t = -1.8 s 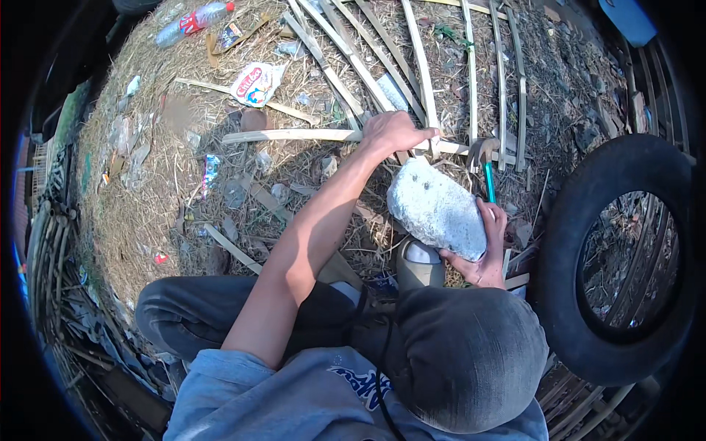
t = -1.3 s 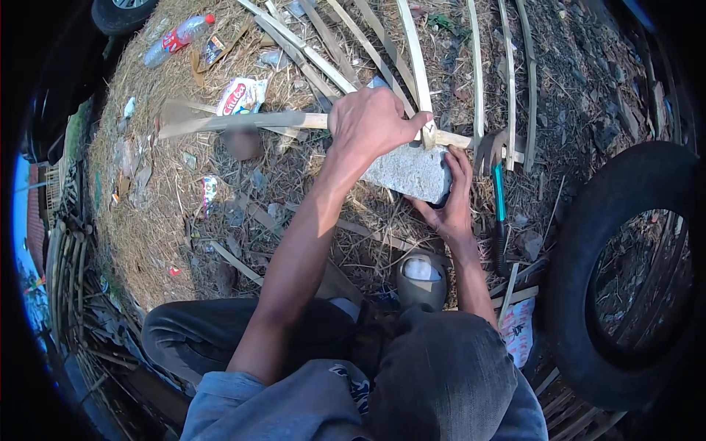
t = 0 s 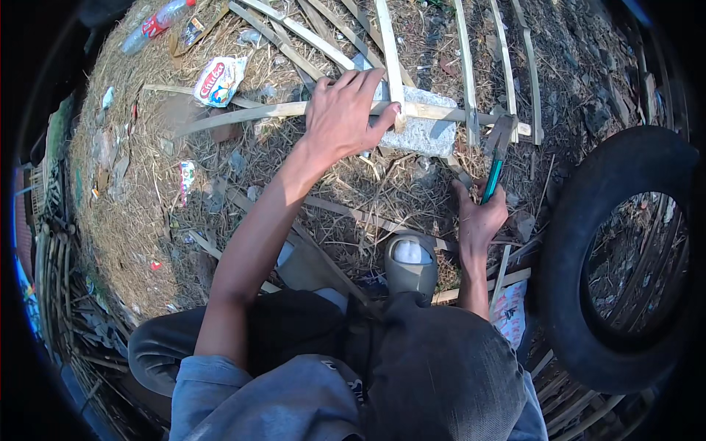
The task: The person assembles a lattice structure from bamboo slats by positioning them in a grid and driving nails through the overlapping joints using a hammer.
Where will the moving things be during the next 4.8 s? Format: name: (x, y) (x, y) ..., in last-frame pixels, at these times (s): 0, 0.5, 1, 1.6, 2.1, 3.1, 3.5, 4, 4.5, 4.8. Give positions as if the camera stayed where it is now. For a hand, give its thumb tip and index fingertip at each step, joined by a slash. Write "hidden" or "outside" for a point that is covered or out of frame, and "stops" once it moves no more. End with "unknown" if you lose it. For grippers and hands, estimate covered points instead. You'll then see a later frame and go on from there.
whitish stone block: (417, 123) (419, 127) (398, 151) (387, 132) (393, 129) stops
claw hammer with teal and black handle: (491, 185) (510, 154) (509, 170) (509, 170) (509, 170) (481, 183) (480, 176) (475, 170) (466, 181) (455, 182)
bamboo slat lattice: (436, 66) (455, 71) (437, 76) (429, 72) (431, 73) (416, 67) (417, 65) (411, 63) (420, 41) (410, 45)
bunch of loose bamboo slats: (325, 39) (325, 39) (325, 39) (327, 42) (376, 33) (326, 15) stops
left hand: (399, 120)/(379, 74) (393, 157)/(383, 85) (376, 180)/(376, 109) (366, 175)/(361, 93) (376, 163)/(367, 92) (408, 145)/(403, 115) (407, 143)/(408, 106) (405, 151)/(405, 117) (400, 143)/(408, 115) (401, 144)/(409, 119)
right hand: (459, 182)/(477, 190) (486, 160)/(499, 175) (417, 193)/(439, 173) (389, 120)/(406, 83) (452, 146)/(456, 127) (471, 209)/(467, 228) (470, 201)/(466, 217) (473, 193)/(466, 223) (464, 202)/(451, 225) (451, 204)/(435, 222)

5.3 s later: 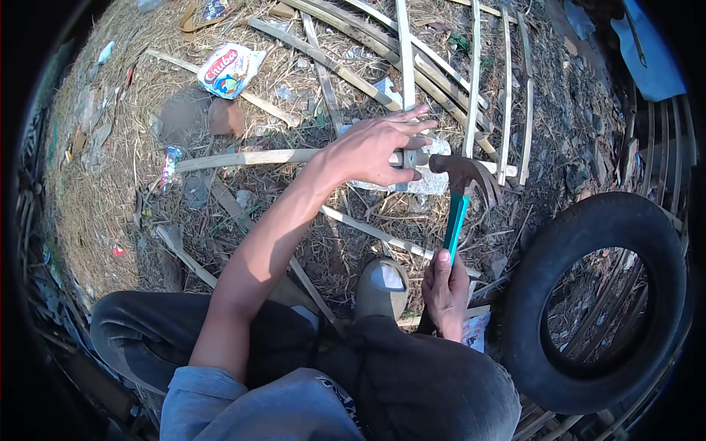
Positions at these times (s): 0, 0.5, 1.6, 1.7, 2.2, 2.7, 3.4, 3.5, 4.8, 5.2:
claw hammer with teal and black handle: (453, 229) (448, 224) (495, 88) (477, 84) (477, 86) (474, 88) (500, 94) (496, 91) (481, 218) (480, 217)
bamboo slat lattice: (441, 88) (439, 93) (448, 80) (446, 88) (446, 89) (444, 96) (452, 100) (447, 98) (438, 117) (446, 118)
left hand: (411, 178)/(424, 149) (418, 177)/(427, 148) (412, 183)/(433, 158) (412, 180)/(434, 154) (416, 177)/(434, 150) (419, 182)/(433, 152) (420, 181)/(436, 155) (419, 180)/(435, 155) (426, 182)/(453, 108) (427, 182)/(452, 104)
right hand: (444, 250)/(434, 268) (443, 243)/(430, 260) (471, 92)/(479, 99) (462, 95)/(469, 98) (460, 97)/(467, 103) (456, 97)/(465, 102) (486, 85)/(485, 108) (488, 87)/(490, 110) (473, 237)/(467, 256) (484, 238)/(477, 258)

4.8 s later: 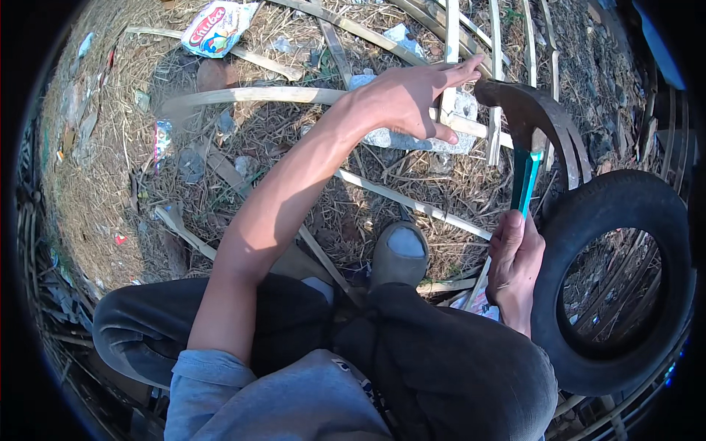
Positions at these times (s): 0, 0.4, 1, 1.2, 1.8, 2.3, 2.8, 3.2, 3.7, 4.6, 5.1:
claw hammer with teal and black handle: (524, 187) (523, 186) (522, 182) (496, 189) (496, 186) (469, 182) (523, 185) (504, 183) (549, 204) (534, 185) (493, 176)
bamboo slat lattice: (472, 66) (481, 68) (482, 67) (485, 73) (486, 55) (492, 57) (482, 58) (483, 60) (484, 63) (488, 70) (490, 70)
left hand: (458, 140)/(490, 58) (458, 139)/(488, 53) (461, 139)/(487, 53) (461, 133)/(489, 52) (456, 146)/(488, 59) (444, 129)/(490, 53) (456, 149)/(473, 40) (457, 146)/(481, 48) (449, 148)/(488, 48) (435, 139)/(483, 53) (440, 143)/(494, 63)
right hand: (514, 209)/(503, 228) (526, 211)/(513, 231) (517, 212)/(507, 226) (501, 208)/(496, 224) (496, 208)/(493, 222) (462, 189)/(458, 213) (529, 193)/(496, 233) (502, 191)/(487, 221) (540, 216)/(502, 232) (534, 199)/(501, 221) (515, 199)/(493, 227)

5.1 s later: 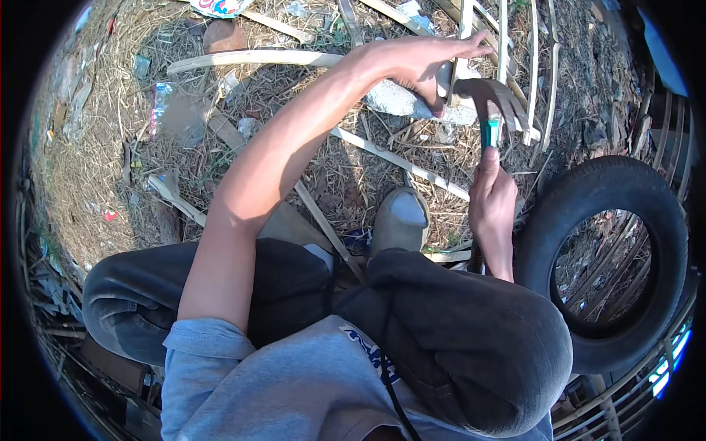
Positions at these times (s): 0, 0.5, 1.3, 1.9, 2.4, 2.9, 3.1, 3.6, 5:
claw hammer with teal and black handle: (489, 141) (507, 195) (517, 194) (475, 159) (602, 37) (625, 47) (552, 87) (499, 129) (467, 119)
bamboo slat lattice: (483, 50) (484, 22) (493, 26) (477, 27) (564, 20) outside outside (437, 16) (480, 30)
left hand: (435, 112)/(489, 43) (423, 96)/(408, 35) outside outside unknown
right hand: (511, 161)/(488, 190) (505, 188)/(488, 206) (510, 184)/(498, 200) (475, 128)/(476, 143) (619, 37)/(611, 29) unknown

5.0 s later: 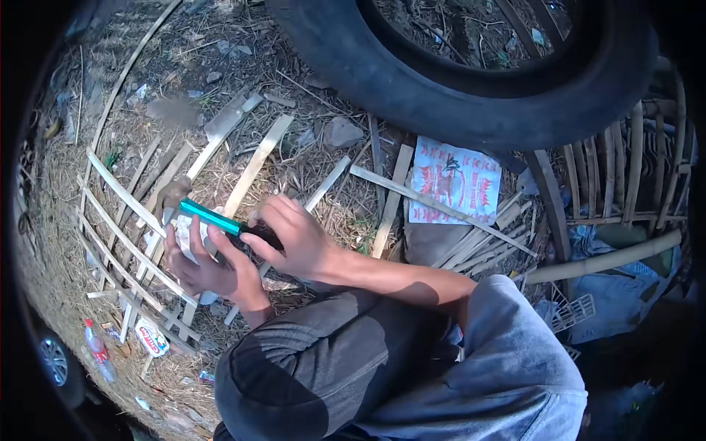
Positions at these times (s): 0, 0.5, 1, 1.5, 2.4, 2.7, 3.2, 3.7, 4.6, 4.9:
claw hammer with teal and black handle: (221, 223) (240, 214) stops
handful of small nails: (450, 168) (440, 161) hidden hidden (335, 168) (344, 167) (364, 176) (367, 175) (285, 182) (224, 221)
left hand: (210, 232)/(186, 229) (276, 191)/(267, 174) (441, 182)/(452, 160) (434, 190)/(453, 167) (319, 129)/(342, 139) (317, 132)/(328, 149) (348, 140)/(356, 155) (354, 142)/(362, 157) (259, 156)/(292, 153) (188, 202)/(208, 202)
right hand: (256, 228)/(262, 211) (436, 165)/(449, 157) (427, 170)/(436, 160) (422, 173)/(435, 161) (350, 173)/(348, 156) (385, 169)/(387, 159) (437, 169)/(440, 154) (432, 161)/(433, 158) (303, 184)/(295, 169) (223, 229)/(210, 219)

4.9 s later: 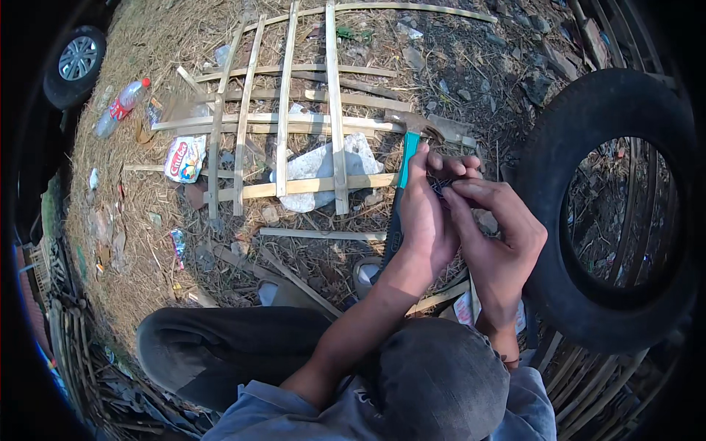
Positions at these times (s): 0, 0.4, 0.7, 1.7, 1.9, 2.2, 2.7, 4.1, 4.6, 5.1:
bamboo slat lattice: (309, 99) (309, 99) (309, 99) (309, 99) (309, 99) (309, 99) (309, 99) (310, 98) (312, 108) (314, 119)
handful of small nails: (440, 190) (421, 107) (412, 89) (389, 47) (389, 47) (389, 47) hidden hidden hidden hidden
left hand: (416, 144)/(436, 165) (393, 75)/(401, 90) (387, 55)/(395, 62) outside/(396, 20) outside/(389, 12) (366, 64)/(365, 62) (332, 175)/(325, 156) (343, 195)/(330, 173) (334, 201)/(325, 176) (333, 200)/(326, 181)
right hand: (461, 198)/(466, 185) (443, 84)/(423, 84) (420, 66)/(404, 65) (407, 47)/(408, 43) (403, 44)/(406, 42) (402, 38)/(407, 39) (356, 162)/(359, 156) (352, 179)/(352, 174) stops

